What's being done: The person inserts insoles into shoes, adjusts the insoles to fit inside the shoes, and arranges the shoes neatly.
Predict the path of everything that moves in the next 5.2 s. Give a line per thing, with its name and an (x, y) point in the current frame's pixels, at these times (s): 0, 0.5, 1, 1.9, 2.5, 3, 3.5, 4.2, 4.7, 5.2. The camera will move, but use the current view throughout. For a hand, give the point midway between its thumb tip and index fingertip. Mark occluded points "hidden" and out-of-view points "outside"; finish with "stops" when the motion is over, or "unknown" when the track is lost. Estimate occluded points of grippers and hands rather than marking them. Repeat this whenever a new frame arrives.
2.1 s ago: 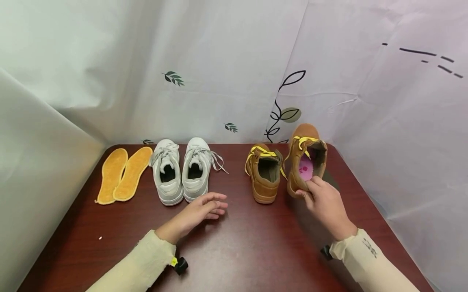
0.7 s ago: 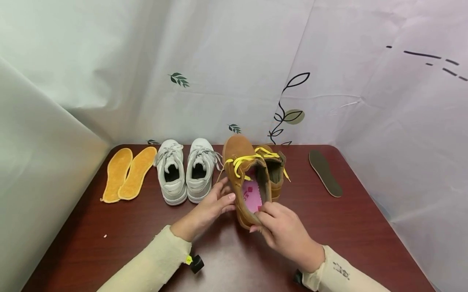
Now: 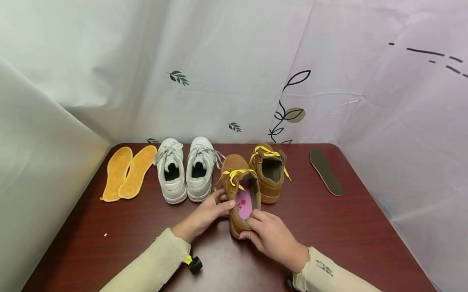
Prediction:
dark olive insole: (326, 172) (326, 172) (326, 172) (326, 172) (326, 172) (326, 172) (326, 172) (326, 172) (318, 166) (319, 176)
left hand: (230, 198) (228, 201) (229, 200) (226, 189) (227, 180) stops
right hand: (240, 237) (238, 238) (237, 237) (234, 234) (235, 236) (236, 236) (236, 226) (307, 178) (317, 180) (321, 188)

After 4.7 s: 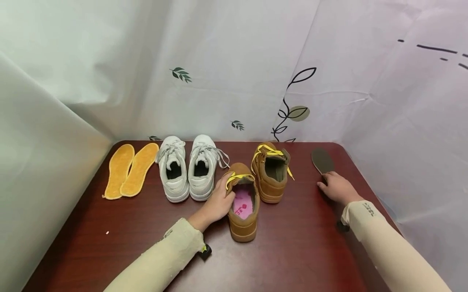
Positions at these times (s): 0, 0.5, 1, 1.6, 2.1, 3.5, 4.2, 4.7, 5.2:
dark olive insole: (325, 168) (328, 178) (327, 180) (327, 182) (328, 183) (275, 207) (262, 231) (256, 227) (243, 219)
right hand: (321, 180) (325, 188) (324, 182) (324, 181) (326, 182) (275, 207) (261, 228) (255, 221) (242, 213)

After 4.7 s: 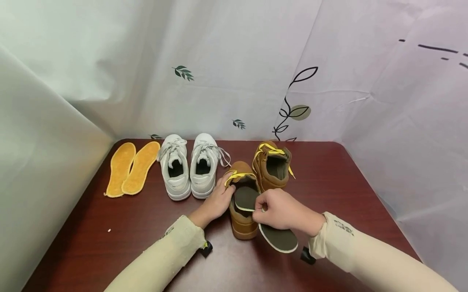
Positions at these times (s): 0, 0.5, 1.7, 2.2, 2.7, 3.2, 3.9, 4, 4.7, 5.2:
dark olive insole: (265, 219) (251, 213) (246, 207) (246, 204) (244, 198) (240, 197) (240, 197) (240, 196) (243, 193) (244, 192)
right hand: (258, 218) (245, 210) (239, 214) (247, 220) (245, 214) (239, 210) (242, 211) (241, 209) (237, 216) (235, 213)

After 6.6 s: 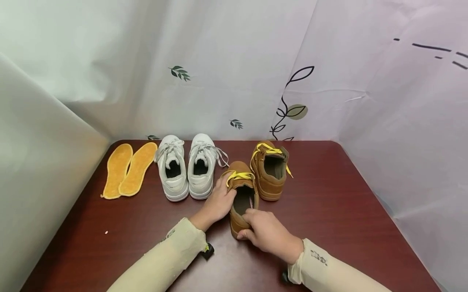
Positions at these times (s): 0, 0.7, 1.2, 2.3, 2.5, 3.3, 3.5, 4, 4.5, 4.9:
brown shoe with yellow laces: (243, 198) (245, 198) (243, 197) (274, 174) (282, 169) (310, 159) (314, 157) (317, 158) (306, 166) (300, 168)
dark olive insole: (244, 201) (245, 206) (246, 210) (278, 193) (287, 188) (312, 172) (318, 169) (322, 166) (308, 165) (303, 164)
left hand: (231, 180) (232, 182) (230, 188) (249, 161) (258, 157) (289, 166) (294, 172) (296, 185) (275, 202) (258, 208)
right hand: (239, 238) (240, 246) (241, 248) (271, 223) (279, 219) (300, 204) (306, 201) (309, 196) (300, 194) (295, 190)

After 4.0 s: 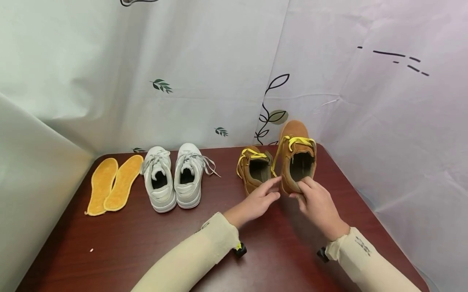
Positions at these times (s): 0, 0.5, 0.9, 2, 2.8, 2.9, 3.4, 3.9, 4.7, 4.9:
brown shoe with yellow laces: (296, 159) (287, 167) (283, 169) (281, 169) stops
dark olive insole: (301, 166) (290, 166) (285, 165) (282, 163) (282, 167) stops
left hand: (279, 185) (260, 203) (244, 210) (224, 216) (195, 218) (193, 219) (185, 219) (185, 219) (182, 222) (178, 219)
right hand: (292, 196) (284, 194) (280, 191) (276, 181) (207, 189) (199, 191) (178, 195) (180, 199) (183, 207) (186, 209)

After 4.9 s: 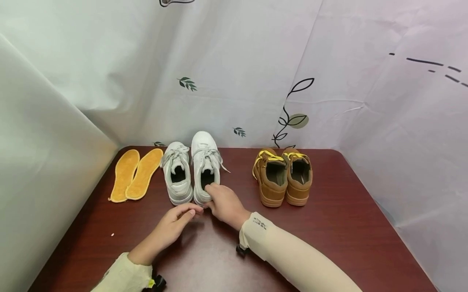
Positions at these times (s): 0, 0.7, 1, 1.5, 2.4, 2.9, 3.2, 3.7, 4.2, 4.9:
white sneaker: (206, 168) (222, 175) (223, 178) (230, 190) (238, 208) (236, 211) stops
left hand: (194, 214) (196, 203) (201, 193) (211, 188) (222, 201) (222, 202) (222, 200) (237, 201) (235, 193) (235, 192)
right hand: (202, 205) (218, 217) (222, 226) (231, 244) (235, 257) (233, 256) (233, 254) (233, 252) (233, 252) (234, 208)

